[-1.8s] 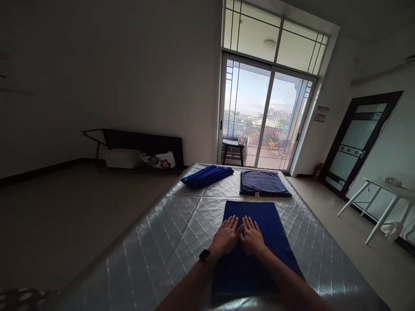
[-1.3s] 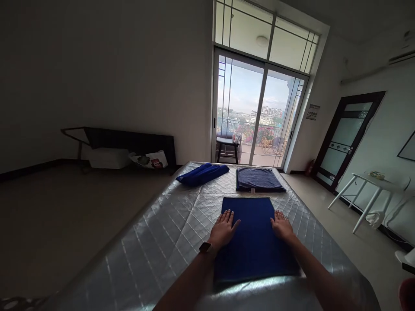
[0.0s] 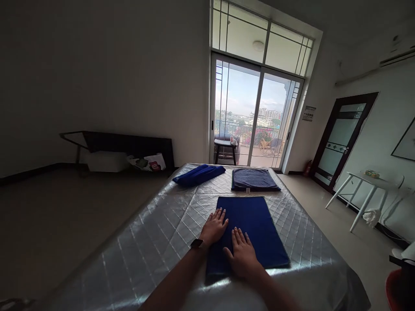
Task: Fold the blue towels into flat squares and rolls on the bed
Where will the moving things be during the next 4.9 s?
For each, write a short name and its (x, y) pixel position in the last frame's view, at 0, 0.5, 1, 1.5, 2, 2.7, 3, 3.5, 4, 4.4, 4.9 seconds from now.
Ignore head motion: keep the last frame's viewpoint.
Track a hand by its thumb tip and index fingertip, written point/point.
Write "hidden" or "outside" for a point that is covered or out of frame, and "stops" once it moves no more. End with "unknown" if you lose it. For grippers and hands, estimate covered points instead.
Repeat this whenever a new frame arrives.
blue towel: (246, 231) (246, 231) (246, 231) (246, 231) (246, 231) (248, 234) (247, 235) (247, 226) (255, 202) (255, 212) (254, 240)
left hand: (226, 220)/(226, 211) (224, 220)/(225, 211) (223, 218)/(223, 209) (224, 256)/(229, 239) (208, 238)/(218, 232) (217, 202)/(221, 202) (215, 201)/(222, 200) (220, 206)/(222, 203) (209, 170)/(211, 170) (201, 166)/(201, 167) (202, 198)/(204, 198)
right hand: (225, 244)/(231, 229) (257, 240)/(264, 228) (256, 241)/(263, 227) (256, 241)/(262, 228) (240, 255)/(235, 251) unknown

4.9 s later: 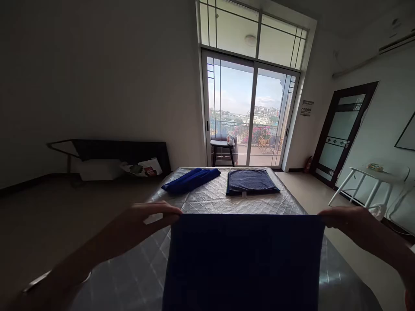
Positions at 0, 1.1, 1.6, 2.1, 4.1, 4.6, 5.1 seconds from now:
blue towel: (245, 266) (250, 180) stops
blue towel: (190, 181) (190, 181) (190, 181) (189, 182) (245, 277) (262, 273) (267, 268)
left hand: (178, 216)/(183, 215) (227, 191)/(229, 192) (227, 193)/(229, 195) (180, 188)/(175, 185) outside (225, 258)/(232, 249) (232, 294)/(236, 274)

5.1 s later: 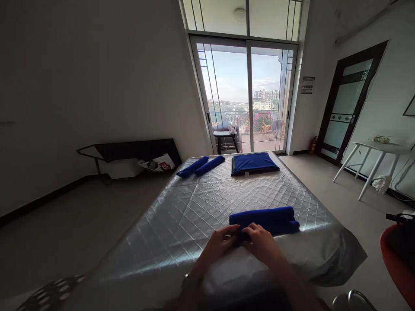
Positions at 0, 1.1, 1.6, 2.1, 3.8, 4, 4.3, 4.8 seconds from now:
blue towel: (264, 221) (238, 221) (225, 231) (221, 233) (225, 215) stops
left hand: (238, 237)/(241, 227) (181, 217)/(183, 215) unknown
right hand: (245, 242)/(239, 234) (288, 216)/(284, 219) (327, 204)/(330, 202) (330, 167)/(329, 167) (289, 199)/(285, 199) (271, 188)/(268, 185) (270, 188)/(270, 183) (267, 185)/(270, 179)

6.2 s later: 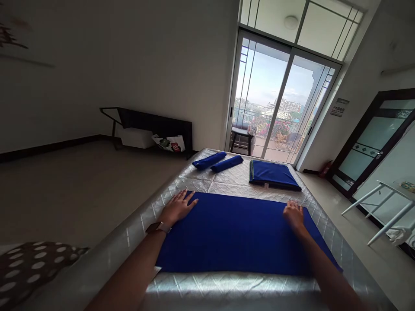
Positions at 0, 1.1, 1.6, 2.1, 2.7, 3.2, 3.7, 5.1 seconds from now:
right hand: (285, 206)/(285, 200) (299, 210)/(300, 203) (244, 218)/(247, 208) (284, 224)/(287, 220) (233, 240)/(240, 222) (322, 246)/(327, 237) (260, 214)/(261, 204) (270, 208)/(270, 200)

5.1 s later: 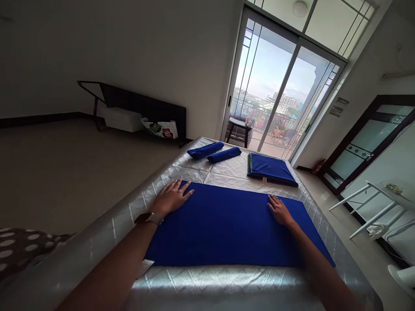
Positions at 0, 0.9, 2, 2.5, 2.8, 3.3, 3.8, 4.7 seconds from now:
blue towel: (239, 225) (239, 225) (233, 225) (233, 223) (231, 223) (215, 227) (202, 227) (212, 223)
left hand: (193, 191)/(188, 181) (202, 187)/(195, 182) (326, 262)/(321, 261) (330, 259)/(328, 252) (311, 253)/(318, 249) (191, 238)/(193, 239) (120, 250)/(133, 242) (136, 225)/(145, 221)
right hand: (267, 203)/(268, 195) (292, 204)/(294, 198) (298, 202)/(298, 202) unknown

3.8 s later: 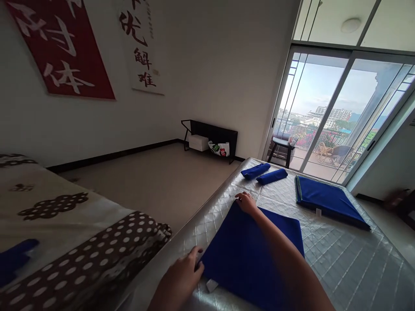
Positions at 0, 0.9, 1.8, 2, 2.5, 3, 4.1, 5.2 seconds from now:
blue towel: (254, 255) (274, 261) outside outside outside (307, 277) outside (385, 303)
left hand: (199, 260)/(205, 254) (215, 244)/(218, 240) (316, 221)/(291, 208) (339, 242)/(307, 223) outside/(402, 297) (261, 274)/(259, 275) (277, 279)/(269, 256) (306, 200)/(293, 192)
right hand: (237, 199)/(233, 198) (294, 192)/(290, 189) outside outside outside/(402, 190) (305, 252)/(304, 254) outside outside

